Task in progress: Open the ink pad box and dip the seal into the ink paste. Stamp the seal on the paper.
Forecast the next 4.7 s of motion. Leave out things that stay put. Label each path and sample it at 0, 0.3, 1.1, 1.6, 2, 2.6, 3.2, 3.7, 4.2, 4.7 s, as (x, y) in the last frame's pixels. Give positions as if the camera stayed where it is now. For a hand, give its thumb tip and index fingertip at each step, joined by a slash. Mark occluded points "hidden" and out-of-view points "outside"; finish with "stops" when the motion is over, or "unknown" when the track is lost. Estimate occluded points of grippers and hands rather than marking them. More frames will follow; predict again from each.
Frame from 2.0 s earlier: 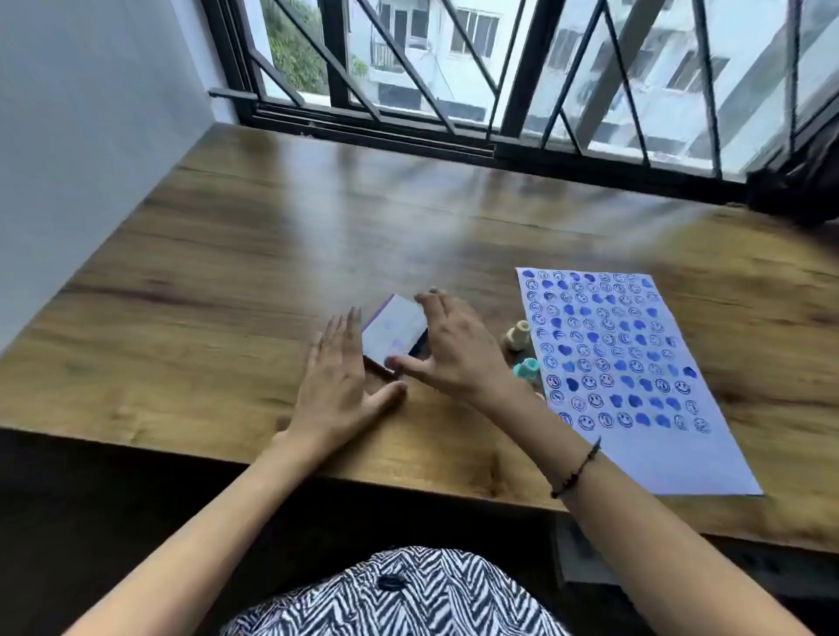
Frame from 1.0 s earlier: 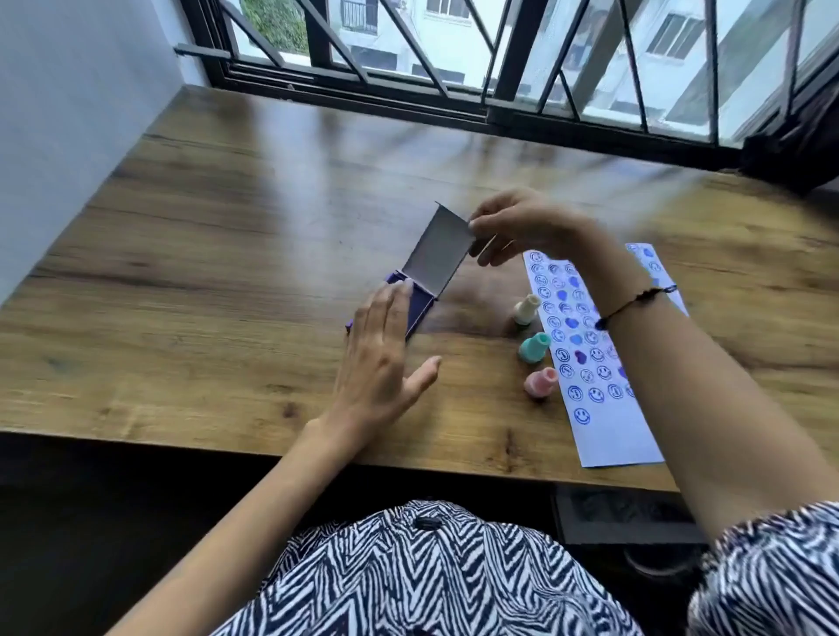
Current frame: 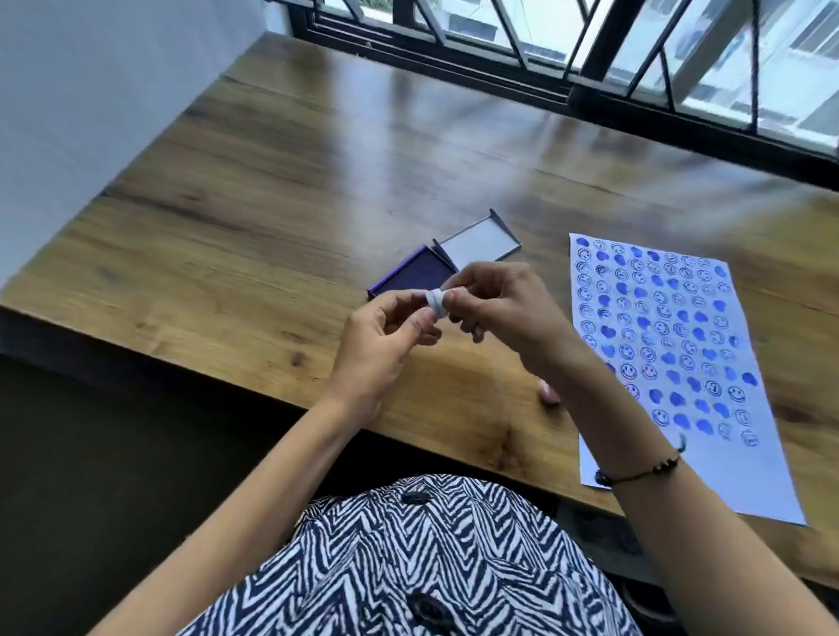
white seal: (448, 302) (435, 311) hidden hidden hidden (687, 364) (634, 431) (616, 433) (612, 432) (679, 450)
white seal cap: (434, 303) (420, 311) (387, 302) (391, 307) (393, 309) (625, 421) (600, 481) (592, 476) (587, 479) (605, 443)
left hand: (430, 309)/(436, 296) (423, 314)/(425, 309) (399, 308)/(397, 301) (402, 316)/(399, 306) (399, 316)/(397, 305) (624, 437)/(621, 409) (613, 488)/(592, 463) (602, 485)/(591, 458) (600, 488)/(588, 460) (605, 453)/(607, 428)
right hand: (445, 296)/(439, 298) (431, 306)/(424, 306) (436, 269)/(425, 261) (431, 259)/(418, 251) (417, 284)/(410, 273) (662, 363)/(665, 348) (629, 427)/(629, 411) (619, 430)/(619, 420) (620, 432)/(620, 423) (653, 438)/(673, 436)

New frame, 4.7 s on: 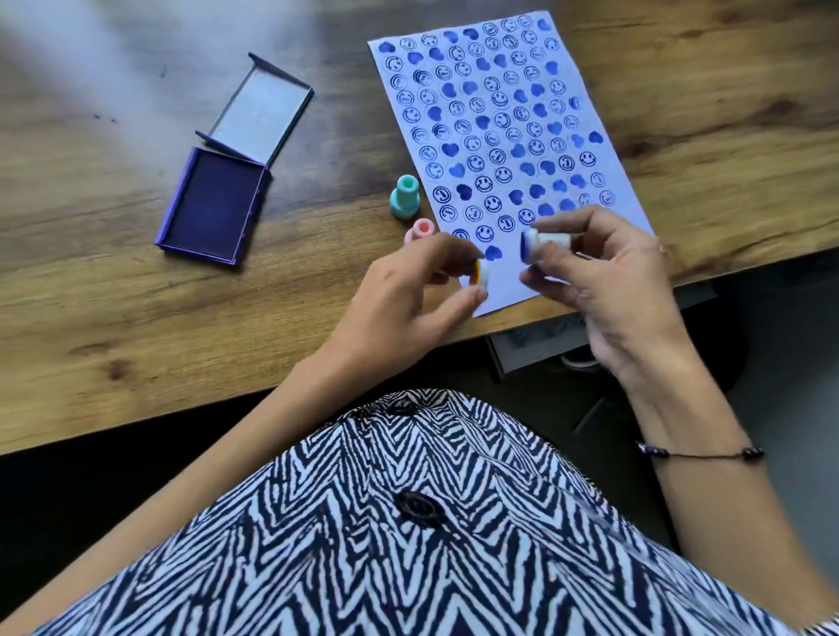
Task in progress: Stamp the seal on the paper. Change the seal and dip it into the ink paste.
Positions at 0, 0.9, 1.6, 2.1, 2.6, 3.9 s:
white seal: (545, 244) (457, 268) (378, 282) stops
white seal cap: (481, 274) (430, 272) hidden hidden hidden hidden
pink seal: (421, 232) (421, 232) (423, 237) (305, 215) (224, 212) hidden
pink seal cap: hidden hidden hidden (267, 235) (187, 252) (221, 245)
left hand: (483, 285)/(479, 257) (432, 278)/(429, 268) (333, 256)/(340, 232) (268, 239)/(264, 206) (187, 252)/(189, 249) (228, 244)/(228, 235)
right hand: (523, 244)/(538, 232) (432, 273)/(446, 264) (415, 216)/(411, 197) (261, 219)/(266, 214) (201, 213)/(184, 210) (237, 158)/(221, 165)

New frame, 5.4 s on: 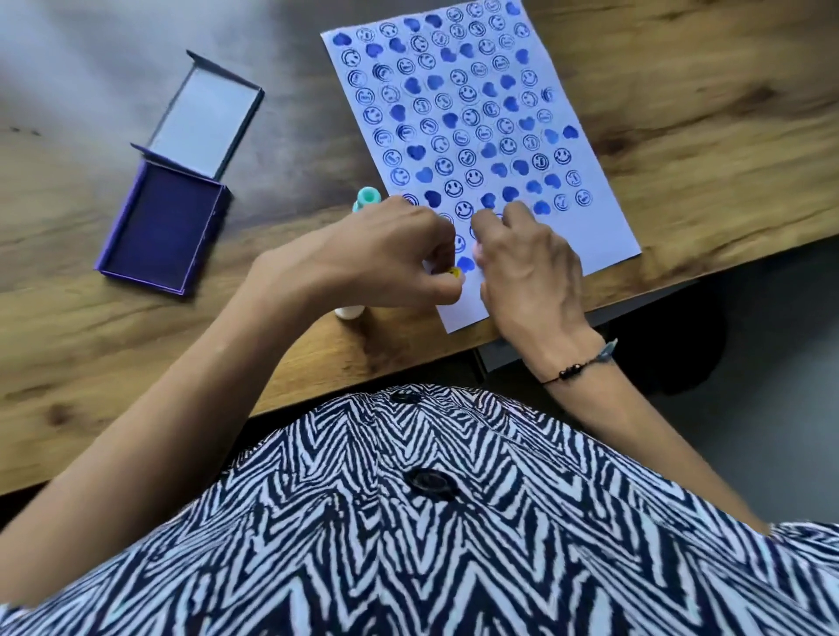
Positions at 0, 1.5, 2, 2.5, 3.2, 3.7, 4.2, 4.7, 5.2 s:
pink seal: hidden (491, 225) (393, 265) stops
pink seal cap: (454, 273) (460, 230) hidden hidden hidden hidden hidden hidden hidden
teal seal: (367, 199) (367, 199) (367, 199) (331, 203) (125, 145) (147, 179) (142, 205) (414, 150) (525, 236)
teal seal cap: hidden hidden hidden (320, 213) (112, 294) (105, 294) (126, 281) (319, 195) (481, 211)
left hand: (463, 266)/(451, 260) (470, 237)/(464, 220) (340, 211)/(343, 200) (296, 223)/(291, 196) (108, 287)/(115, 294) (105, 287)/(104, 293) (127, 275)/(119, 276) (326, 206)/(330, 200) (483, 212)/(478, 198)
right hand: (495, 234)/(484, 228) (471, 218)/(477, 220) (378, 258)/(384, 242) (315, 189)/(324, 176) (127, 135)/(106, 131) (155, 171)/(134, 180) (149, 206)/(134, 211) (399, 170)/(389, 143) (517, 240)/(512, 223)

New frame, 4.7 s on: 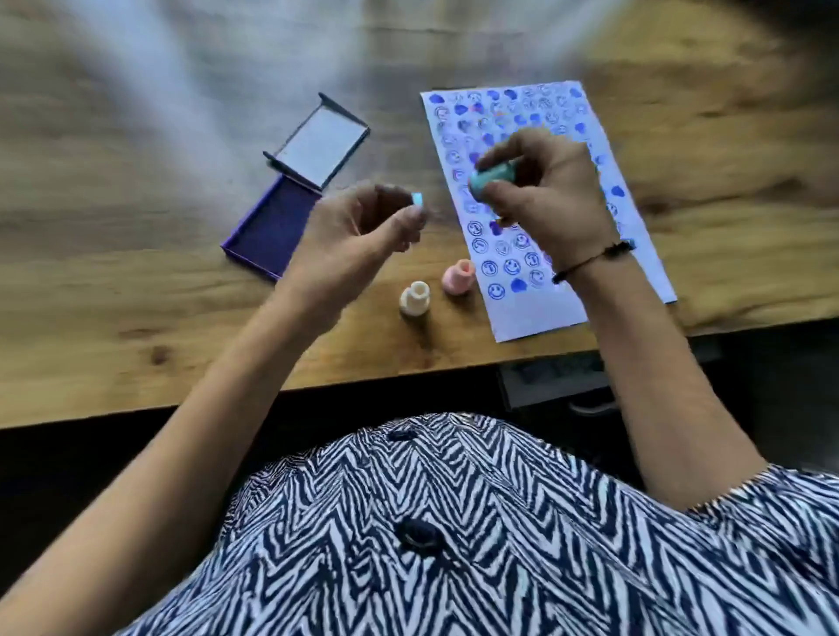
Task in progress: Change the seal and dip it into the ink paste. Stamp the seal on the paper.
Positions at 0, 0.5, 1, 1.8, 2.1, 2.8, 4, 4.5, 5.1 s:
purple ink pad tray: (273, 229) (273, 229) (273, 229) (273, 229) (273, 229) (275, 242) (271, 259) (286, 248) (291, 249)
teal seal: (493, 180) (573, 268) (553, 270) (637, 236) (598, 232) (274, 209) (241, 235) (272, 212) (312, 220)
teal seal cap: (417, 201) (538, 239) (534, 240) (536, 213) (539, 197) (222, 254) (200, 259) (208, 260) (220, 250)
left hand: (422, 210)/(424, 206) (540, 239)/(535, 229) (538, 241)/(535, 231) (535, 225)/(530, 218) (538, 210)/(546, 203) (218, 250)/(223, 246) (206, 260)/(201, 256) (209, 260)/(204, 256) (228, 245)/(226, 246)
right hand: (478, 193)/(474, 171) (565, 270)/(562, 255) (569, 263)/(558, 249) (622, 235)/(625, 222) (583, 230)/(598, 218) (276, 198)/(252, 198) (242, 229)/(222, 234) (283, 216)/(257, 220) (315, 220)/(294, 214)

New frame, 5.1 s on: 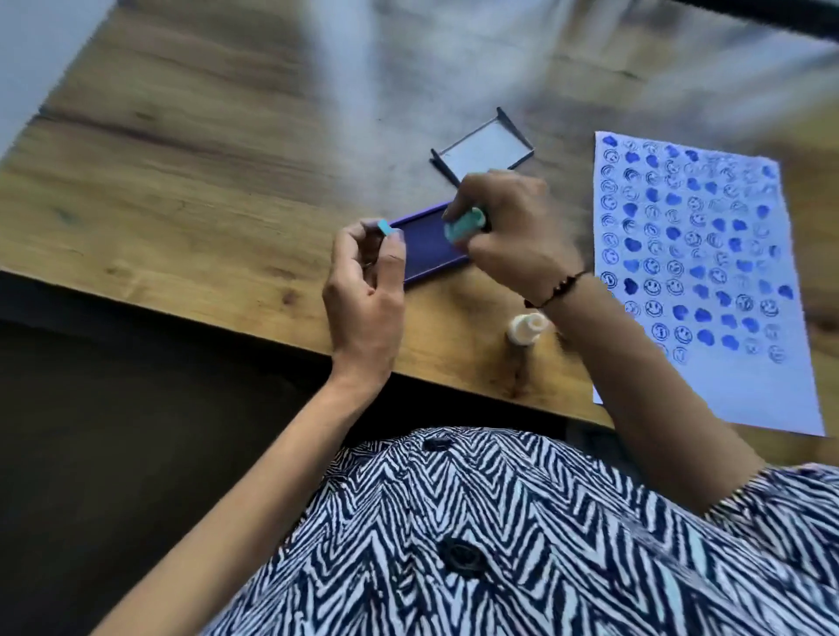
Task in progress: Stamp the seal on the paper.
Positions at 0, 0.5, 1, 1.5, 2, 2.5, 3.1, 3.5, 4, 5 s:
purple ink pad tray: (430, 244) (426, 228) (426, 228) (426, 228) (426, 228) (426, 228) (426, 228) (426, 228) (426, 228) (452, 295)
teal seal: (464, 224) (741, 345) (722, 357) (709, 353) (708, 357) outside (794, 315) (690, 229) (451, 230) (470, 275)
teal seal cap: (385, 228) (683, 264) (699, 308) (699, 303) (696, 307) (694, 306) (694, 283) (644, 222) (369, 220) (430, 287)
left hand: (396, 226)/(389, 226) (687, 270)/(669, 263) (708, 309)/(692, 298) (711, 302)/(695, 295) (706, 304)/(691, 294) (705, 309)/(693, 302) (694, 295)/(688, 288) (639, 235)/(651, 228) (375, 224)/(375, 217) (442, 288)/(441, 283)
right hand: (468, 226)/(450, 214) (715, 351)/(719, 332) (727, 360)/(720, 340) (727, 355)/(720, 336) (726, 354)/(714, 339) outside (770, 314)/(794, 295) (670, 229)/(694, 216) (461, 217)/(442, 211) (478, 259)/(460, 255)

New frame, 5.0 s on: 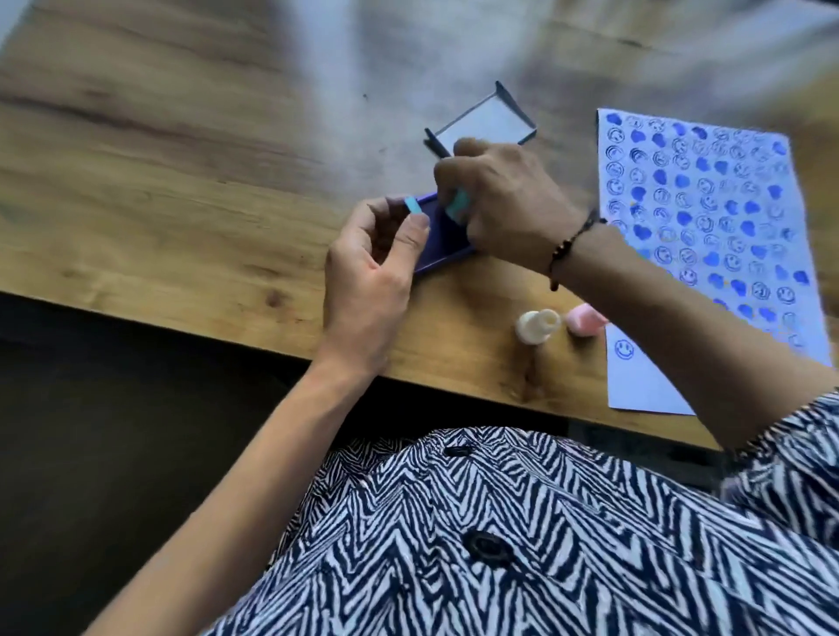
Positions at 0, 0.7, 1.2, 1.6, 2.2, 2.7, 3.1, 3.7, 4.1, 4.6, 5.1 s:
purple ink pad tray: (439, 233) (421, 247) (459, 252) (469, 249) stops
teal seal: (458, 206) (438, 226) (469, 205) (801, 352) (777, 353) (757, 357) (753, 356) outside (834, 316) (753, 257) (564, 218)
teal seal cap: (413, 206) (381, 207) (434, 208) (740, 300) (724, 322) (724, 324) (721, 326) (748, 321) (787, 297) (718, 251) (550, 228)
left hand: (426, 207)/(425, 201) (391, 212)/(389, 205) (442, 218)/(441, 204) (729, 309)/(725, 295) (724, 322)/(737, 314) (721, 328)/(729, 320) (731, 332)/(735, 319) (739, 334)/(741, 324) (780, 312)/(784, 296) (709, 258)/(692, 254) (525, 176)/(519, 153)
right hand: (465, 186)/(446, 184) (438, 223)/(419, 218) (467, 198)/(448, 189) (774, 353)/(776, 335) (783, 353)/(774, 331) (781, 354)/(764, 341) (788, 350)/(765, 344) outside (818, 305)/outside (734, 254)/(761, 254) (558, 222)/(560, 208)

